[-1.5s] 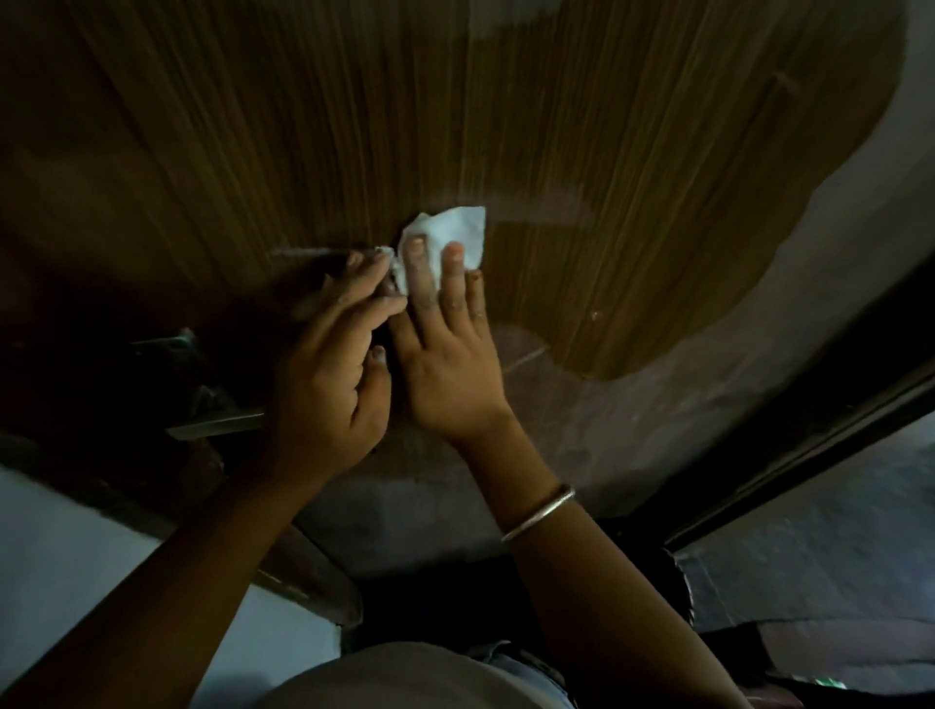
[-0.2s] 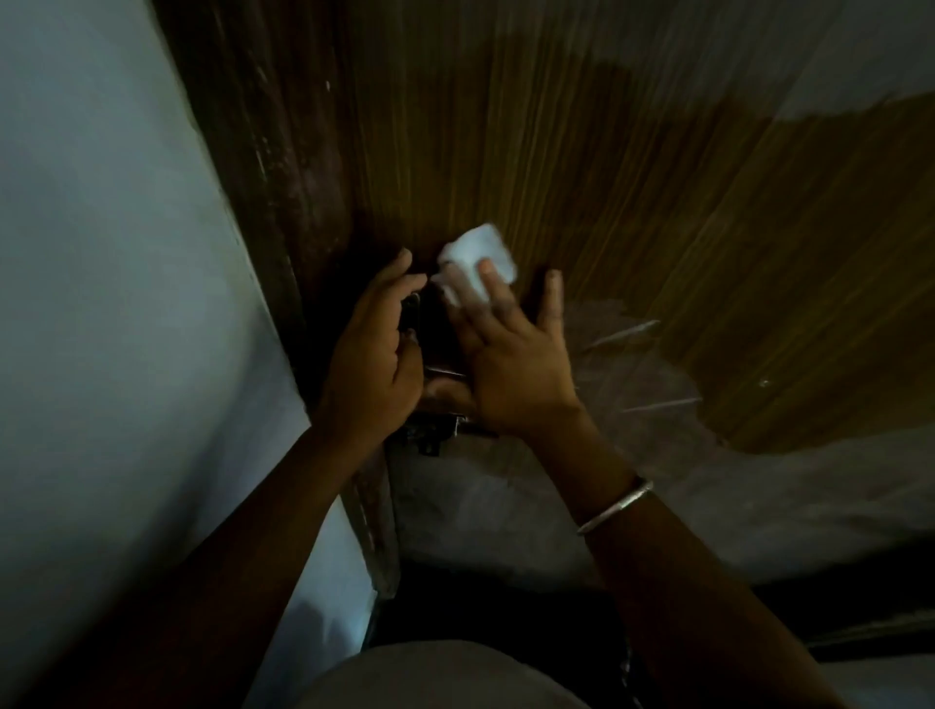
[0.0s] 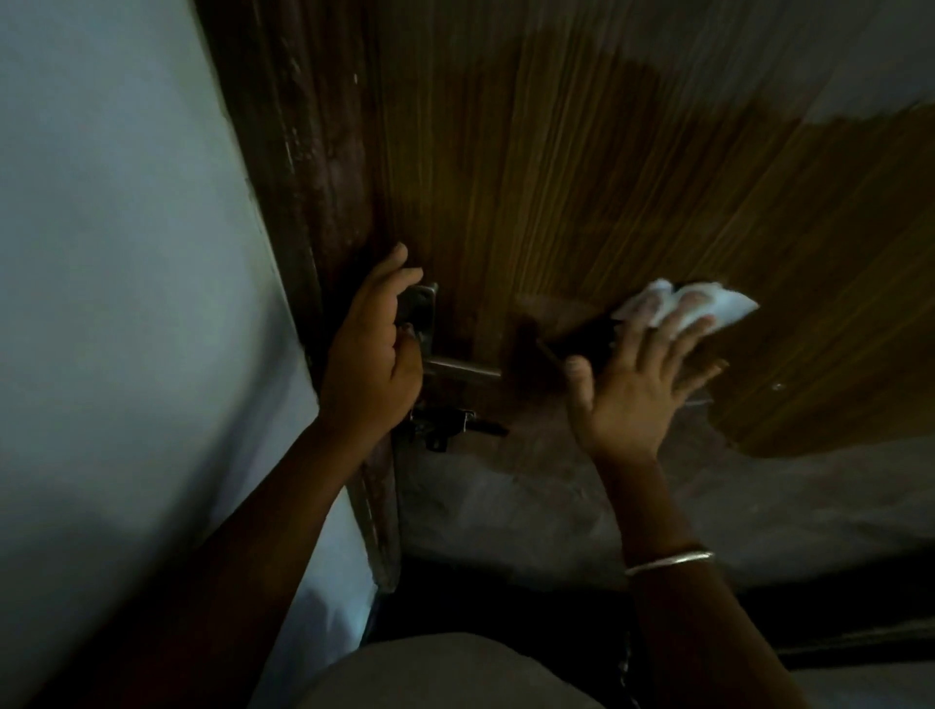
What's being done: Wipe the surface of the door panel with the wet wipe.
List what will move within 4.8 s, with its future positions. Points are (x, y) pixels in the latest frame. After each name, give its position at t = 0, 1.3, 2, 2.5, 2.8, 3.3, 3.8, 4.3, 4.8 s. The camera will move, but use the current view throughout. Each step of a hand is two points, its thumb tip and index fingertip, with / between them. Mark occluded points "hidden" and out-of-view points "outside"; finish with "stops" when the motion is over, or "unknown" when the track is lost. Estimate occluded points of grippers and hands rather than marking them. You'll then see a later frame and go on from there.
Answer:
white wet wipe: (687, 304) (552, 305) (632, 278) (462, 319) (675, 364) (641, 364) (629, 371) (729, 377) (652, 403)
left hand: (403, 324)/(413, 266) (469, 366)/(484, 307) (421, 340)/(427, 282) (420, 367)/(424, 317) (447, 386)/(456, 336) (539, 409)/(562, 366) (582, 422)/(607, 389) (599, 424)/(625, 397) (591, 431)/(616, 405)
right hand: (560, 340)/(643, 289) (525, 378)/(527, 327) (573, 345)/(590, 291) (439, 396)/(430, 344) (577, 395)/(634, 360) (559, 408)/(609, 363) (552, 420)/(589, 373) (608, 406)/(690, 368) (568, 445)/(615, 400)

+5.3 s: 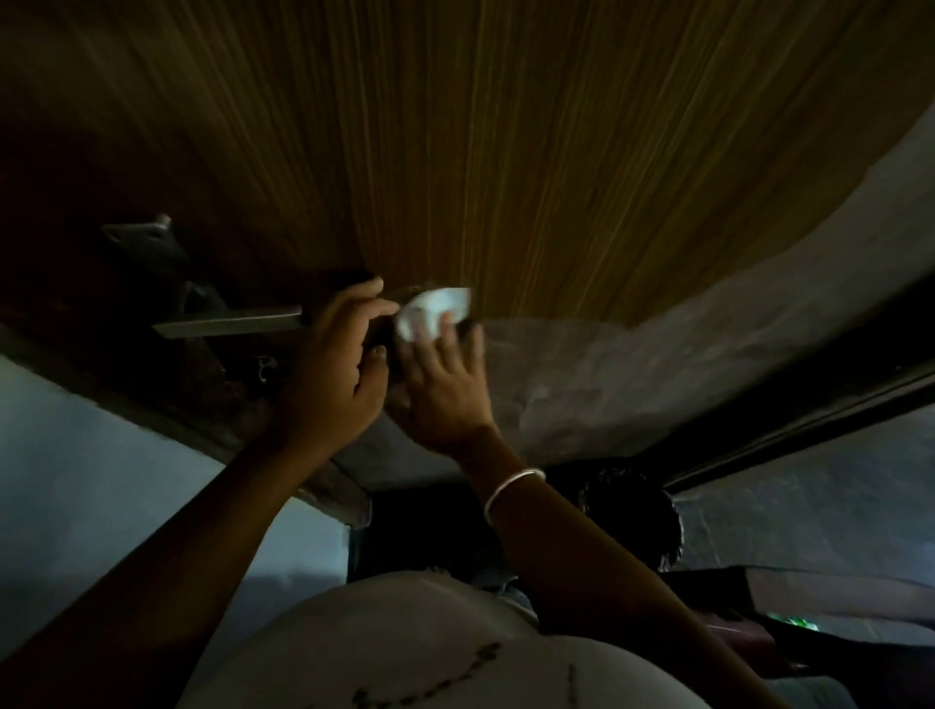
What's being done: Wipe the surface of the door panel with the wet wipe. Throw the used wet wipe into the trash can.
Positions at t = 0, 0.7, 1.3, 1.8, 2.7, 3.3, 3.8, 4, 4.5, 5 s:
white wet wipe: (434, 310) (280, 311) (243, 337) (486, 326) (531, 328) (565, 241) (465, 218) (404, 272) (532, 435) (686, 563)
left hand: (378, 344)/(390, 302) (202, 392)/(211, 354) (192, 398)/(193, 365) (264, 400)/(281, 366) (405, 371)/(430, 342) (403, 365)/(427, 332) (360, 314)/(361, 262) (386, 300)/(356, 231) (529, 435)/(492, 331) (707, 631)/(689, 530)
right hand: (385, 393)/(404, 326) (291, 400)/(276, 349) (261, 420)/(236, 371) (427, 394)/(462, 336) (445, 367)/(520, 312) (463, 289)/(535, 230) (432, 278)/(449, 199) (419, 293)/(416, 257) (564, 397)/(565, 348) (738, 493)/(716, 439)

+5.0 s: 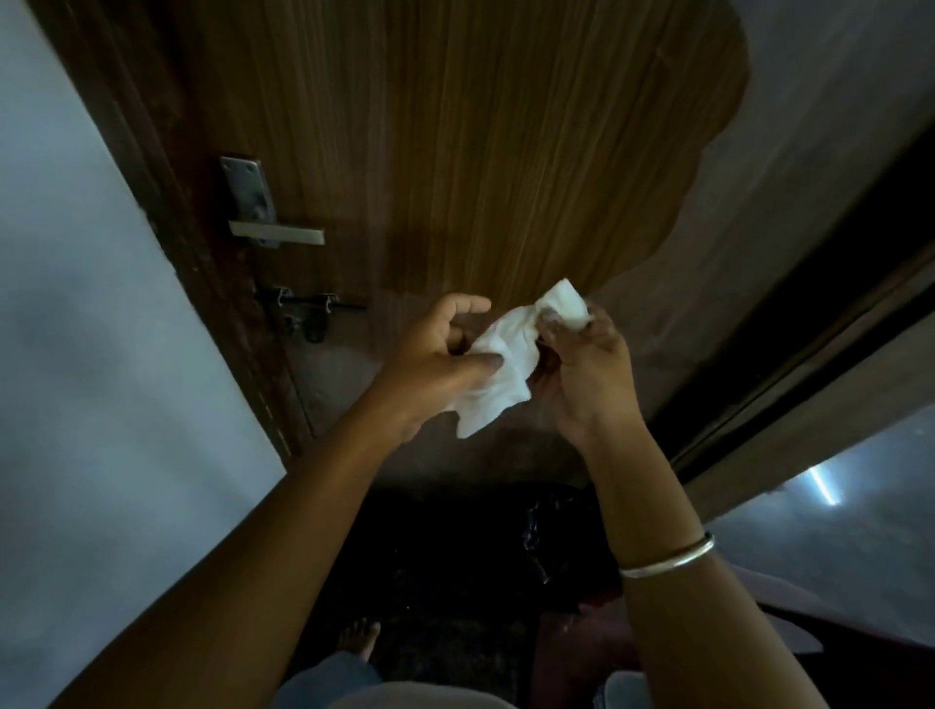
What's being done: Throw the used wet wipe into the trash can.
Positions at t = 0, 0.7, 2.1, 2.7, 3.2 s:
white wet wipe: (511, 355) (471, 373) (528, 441) (612, 503) (634, 495)
left hand: (504, 363)/(501, 306) (451, 334)/(465, 319) (513, 439)/(510, 428) (599, 511)/(603, 500) (608, 495)/(607, 483)
right hand: (543, 317)/(544, 302) (503, 342)/(469, 329) (535, 448)/(546, 435) (603, 508)/(613, 501) (636, 509)/(650, 508)

